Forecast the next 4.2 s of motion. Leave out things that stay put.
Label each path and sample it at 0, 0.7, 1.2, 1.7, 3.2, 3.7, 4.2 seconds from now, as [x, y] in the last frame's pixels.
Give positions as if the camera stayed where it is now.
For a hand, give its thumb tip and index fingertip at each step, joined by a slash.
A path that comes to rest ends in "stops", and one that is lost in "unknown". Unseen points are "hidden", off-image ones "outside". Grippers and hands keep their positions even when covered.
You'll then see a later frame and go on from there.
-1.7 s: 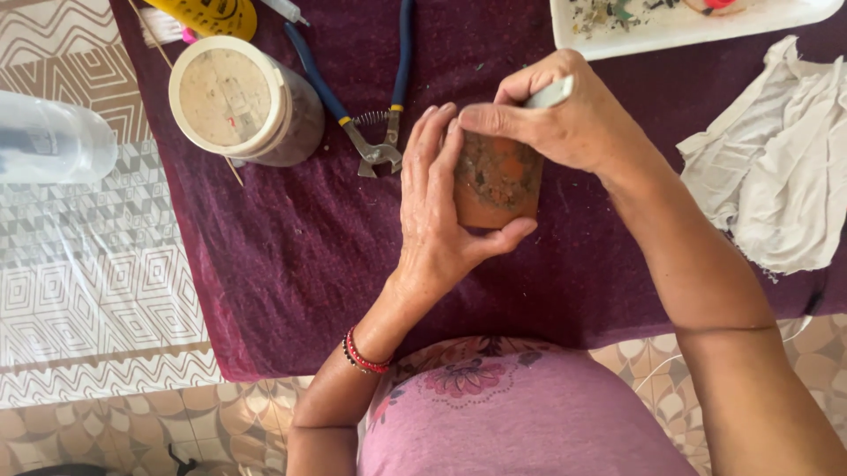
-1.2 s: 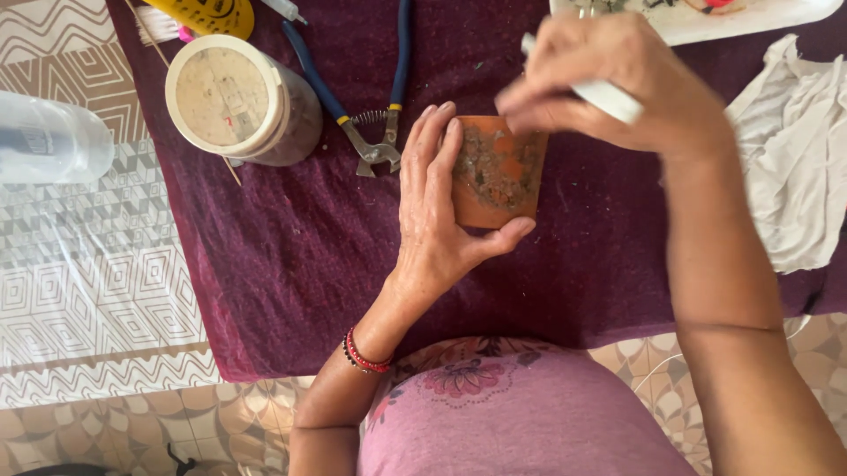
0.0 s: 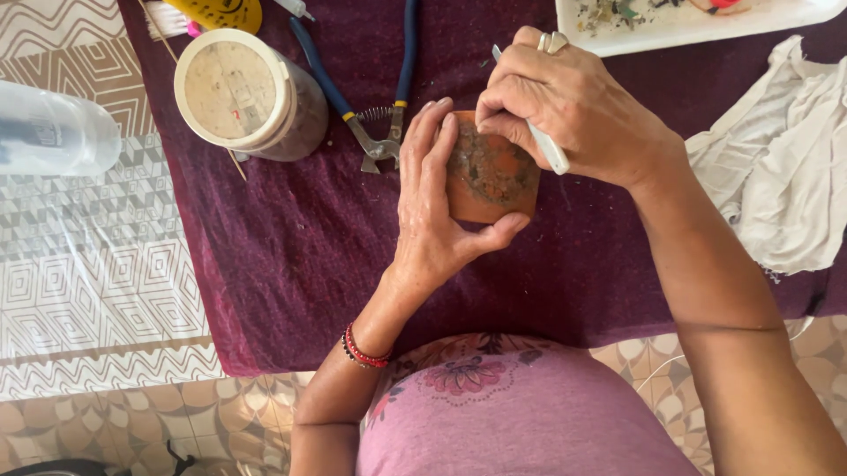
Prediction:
white-handled metal knife: [529, 116] [527, 112] [530, 109] [550, 100] [533, 163] [549, 148] [665, 29]
left hand: [525, 213]/[452, 120] [481, 140]/[473, 123] [474, 136]/[476, 127] [475, 128]/[473, 130] unknown
right hand: [474, 119]/[488, 110] [467, 110]/[482, 106] [469, 101]/[481, 100] [488, 136]/[491, 87] [486, 237]/[508, 106] [525, 247]/[502, 115] [666, 9]/outside

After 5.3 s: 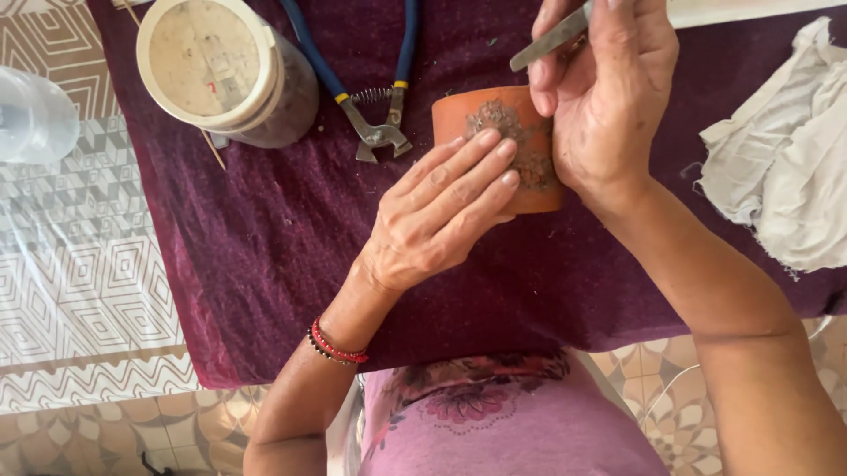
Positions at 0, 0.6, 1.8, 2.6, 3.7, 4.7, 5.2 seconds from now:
white-handled metal knife: [582, 19] [576, 37] [575, 37] [569, 44] [563, 49] stops
left hand: [510, 210]/[516, 178] [531, 215]/[498, 110] [531, 209]/[518, 174] [514, 214]/[506, 122] [512, 214]/[476, 163] [514, 210]/[478, 195] [490, 229]/[468, 158]
right hand: outside/[575, 8] outside/[560, 36] outside/[553, 42] [582, 4]/[543, 46] [580, 6]/[544, 48] [571, 12]/[535, 52] [572, 11]/[535, 49]

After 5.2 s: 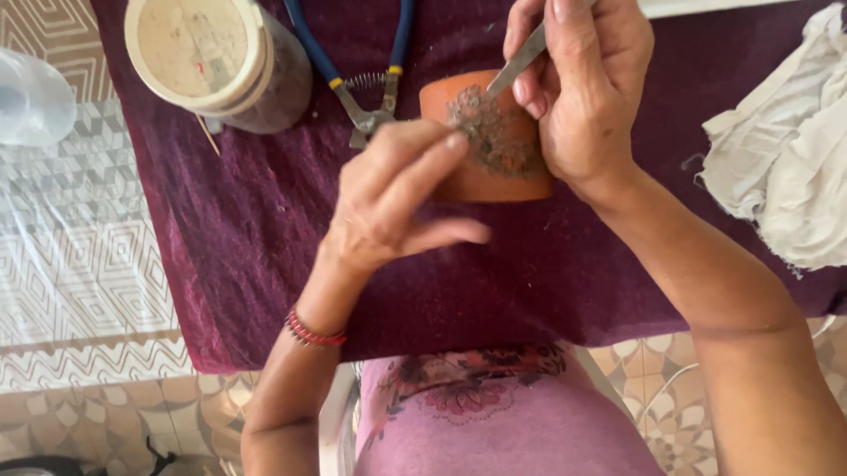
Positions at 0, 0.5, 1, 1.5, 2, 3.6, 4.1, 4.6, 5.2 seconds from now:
white-handled metal knife: [548, 28] [544, 37] [547, 34] [539, 33] [535, 32] [543, 52] [539, 52] [561, 53] [546, 55]
left hand: [478, 218]/[454, 144] [456, 140]/[455, 149] [479, 125]/[457, 154] [470, 126]/[454, 146] [466, 133]/[464, 137] outside/[377, 26] unknown
right hand: outside/[522, 32] outside/[513, 42] outside/[516, 51] outside/[507, 49] outside/[504, 46] [554, 5]/[514, 55] [546, 12]/[506, 68] outside/[532, 48] [559, 1]/[520, 58]

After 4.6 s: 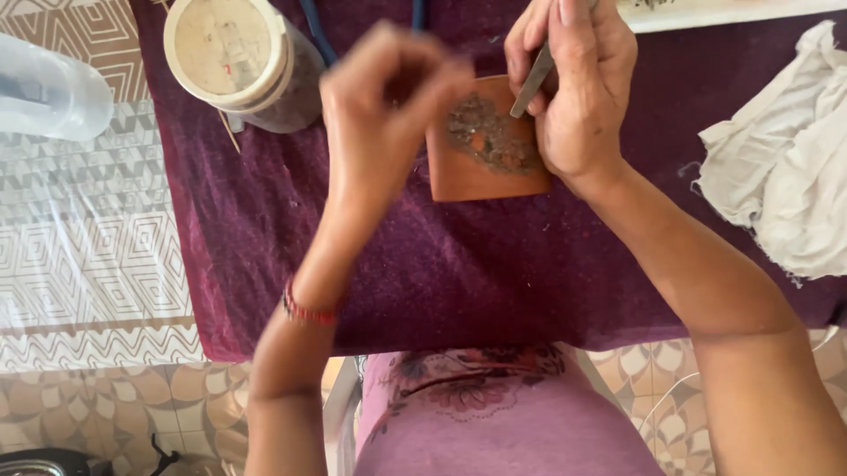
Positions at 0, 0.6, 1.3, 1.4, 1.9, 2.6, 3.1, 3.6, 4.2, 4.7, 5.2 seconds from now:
left hand: [471, 66]/[448, 62] [475, 123]/[443, 107] [476, 94]/[474, 118] [464, 103]/[470, 111] [466, 112]/[453, 116] [460, 126]/[455, 127] [475, 118]/[454, 120] [455, 145]/[447, 146] [453, 114]/[450, 130] [447, 115]/[446, 116] [433, 111]/[435, 117]
right hand: outside/[526, 44] outside/[515, 53] [546, 0]/[511, 52] outside/[511, 52] outside/[516, 51] outside/[517, 46] outside/[514, 60] stops

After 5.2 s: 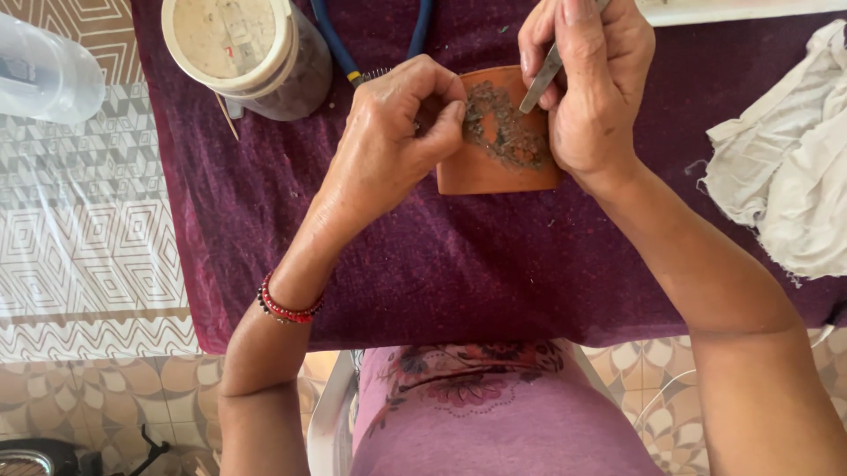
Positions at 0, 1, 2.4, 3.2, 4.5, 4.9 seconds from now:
white-handled metal knife: [564, 44] [600, 37] [568, 29] [566, 29] stops
left hand: [452, 106]/[454, 113] outside [478, 109]/[491, 81] [494, 134]/[458, 113] [482, 141]/[459, 117] [466, 139]/[469, 123]
right hand: outside/[539, 51] outside/[572, 34] outside outside/[555, 2] outside/[554, 12] outside/[561, 12]

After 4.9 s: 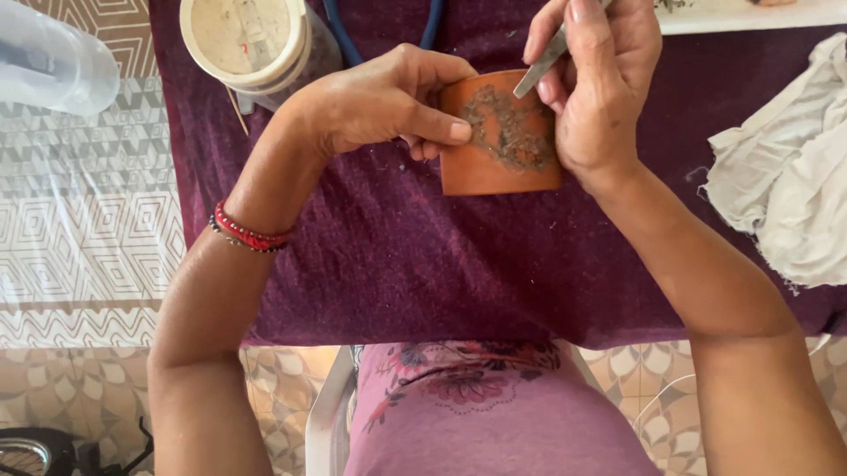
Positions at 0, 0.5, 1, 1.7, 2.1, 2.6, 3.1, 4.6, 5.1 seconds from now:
white-handled metal knife: [568, 33] [565, 34] [574, 26] [586, 22] [577, 26] [569, 37] [569, 42] [555, 53] [556, 54]
left hand: [472, 140]/[475, 124] [506, 120]/[454, 121] [478, 122]/[504, 105] [543, 114]/[455, 116] [518, 116]/[461, 117] [501, 120]/[489, 119] [487, 121]/[512, 100] [497, 127]/[499, 92] [495, 129]/[491, 99]
right hand: outside/[567, 18] outside/[561, 16] outside outside outside/[583, 7] outside outside [560, 8]/[549, 13] [569, 8]/[554, 11]

